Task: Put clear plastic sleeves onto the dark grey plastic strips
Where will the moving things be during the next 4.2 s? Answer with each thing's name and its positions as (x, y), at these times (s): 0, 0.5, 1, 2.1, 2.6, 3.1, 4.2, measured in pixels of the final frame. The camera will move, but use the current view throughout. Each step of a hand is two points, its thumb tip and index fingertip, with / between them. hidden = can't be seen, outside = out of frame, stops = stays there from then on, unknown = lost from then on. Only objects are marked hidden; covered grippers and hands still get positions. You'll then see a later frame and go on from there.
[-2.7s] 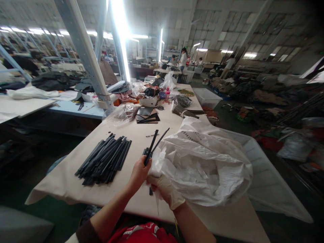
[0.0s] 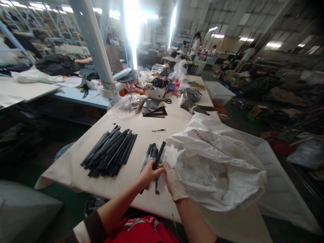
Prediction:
dark grey plastic strip: (155, 164) (156, 167) (157, 165) (159, 179) (162, 167) (156, 178) (147, 165)
bunch of clear plastic sleeves: (163, 179) (169, 198) (167, 194) (169, 184) (164, 192) (159, 201) (162, 171)
left hand: (164, 168)/(160, 168) (165, 174)/(159, 175) (164, 173)/(160, 176) (153, 193)/(151, 200) (151, 182)/(150, 174) (153, 181)/(152, 188) (154, 159)/(154, 165)
right hand: (164, 161)/(162, 164) (163, 183)/(163, 180) (165, 180)/(164, 175) (173, 156)/(169, 160) unknown

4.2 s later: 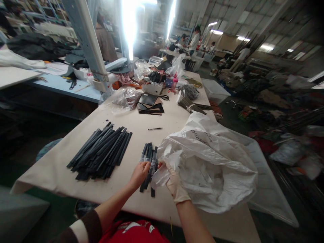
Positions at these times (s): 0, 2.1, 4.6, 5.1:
dark grey plastic strip: hidden (142, 180) (153, 168) (153, 193)
bunch of clear plastic sleeves: (161, 177) (168, 184) (169, 179) (182, 178)
left hand: (152, 163)/(152, 169) (134, 198)/(131, 202) (149, 181)/(150, 186) (143, 204)/(140, 198)
right hand: (165, 162)/(163, 161) (172, 160)/(169, 162) (167, 169)/(167, 173) (177, 171)/(178, 178)

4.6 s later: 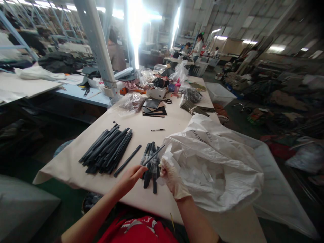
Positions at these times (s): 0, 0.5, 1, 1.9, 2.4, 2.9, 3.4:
dark grey plastic strip: (150, 159) (149, 179) (157, 172) (144, 162) hidden hidden hidden
dark grey plastic strip: (128, 161) (128, 161) (128, 161) (128, 161) (132, 160) (148, 162) (162, 175)
bunch of clear plastic sleeves: (164, 169) (175, 167) (169, 169) (161, 170) (158, 166) (158, 173) (176, 176)
left hand: (146, 169)/(147, 175) (140, 187)/(138, 184) (149, 186)/(149, 178) (144, 161)/(146, 168) (131, 160)/(132, 161) (153, 167)/(151, 171) (155, 186)/(158, 194)
right hand: (162, 160)/(163, 164) (171, 161)/(172, 168) unknown

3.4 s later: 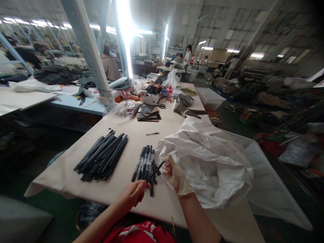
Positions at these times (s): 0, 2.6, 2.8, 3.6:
dark grey plastic strip: hidden (140, 151) (141, 155) (140, 171)
dark grey plastic strip: hidden (136, 155) (137, 160) (127, 170)
dark grey plastic strip: hidden (133, 158) (135, 162) (123, 177)
bunch of clear plastic sleeves: (165, 171) hidden (147, 173) (157, 181)
left hand: (145, 182)/(149, 190) (141, 159)/(138, 165) (144, 166)/(141, 169) (128, 186)/(129, 184)

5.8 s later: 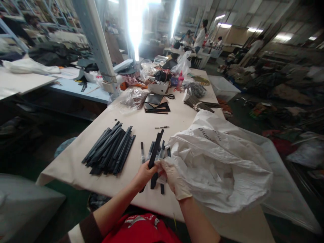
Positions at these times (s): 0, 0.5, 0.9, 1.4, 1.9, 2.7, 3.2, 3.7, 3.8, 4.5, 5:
dark grey plastic strip: (153, 158) (164, 183) (169, 187) (167, 189) (163, 160) hidden hidden hidden hidden hidden hidden
dark grey plastic strip: (151, 160) (153, 186) (153, 188) (153, 185) (151, 166) (156, 164) (168, 188) (163, 196) (166, 198) (159, 176) (159, 163)
bunch of clear plastic sleeves: (163, 174) (182, 188) (169, 212) (182, 197) (156, 184) (165, 169) (186, 184) (181, 191) (186, 189) hidden hidden
clear plastic sleeve: hidden hidden hidden hidden hidden hidden hidden (182, 182) (187, 178) (166, 169) (158, 165)
left hand: (160, 165)/(156, 169) (153, 204)/(150, 208) (154, 205)/(152, 200) (160, 198)/(156, 199) (153, 174)/(151, 177) (162, 171)/(158, 175) (164, 202)/(163, 209) (164, 205)/(163, 214) (164, 212)/(161, 221) (153, 188)/(153, 197) (150, 168)/(147, 176)
right hand: (162, 161)/(159, 164) (189, 162)/(186, 167) (161, 203)/(159, 204) (176, 179)/(175, 186) (161, 162)/(159, 165) (170, 157)/(162, 157) (186, 166)/(186, 170) (176, 183)/(179, 190) (175, 186)/(178, 191) (156, 177)/(153, 181) (162, 156)/(153, 156)

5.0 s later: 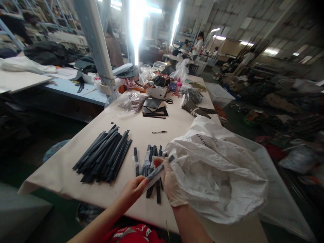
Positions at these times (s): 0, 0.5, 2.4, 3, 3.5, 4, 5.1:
dark grey plastic strip: (157, 173) (147, 164) hidden hidden hidden hidden hidden
bunch of clear plastic sleeves: hidden hidden (203, 202) (204, 227) (227, 233) outside outside
clear plastic sleeve: (156, 175) (148, 159) hidden hidden hidden hidden hidden
left hand: (148, 178)/(144, 187) (146, 167)/(147, 174) (202, 190)/(199, 194) (207, 212)/(204, 214) (229, 230)/(225, 229) outside (242, 229)/(237, 231)
right hand: (161, 165)/(151, 165) (154, 166)/(147, 167) (201, 191)/(194, 203) (209, 215)/(198, 210) (225, 242)/(212, 236) outside (260, 242)/(252, 235)

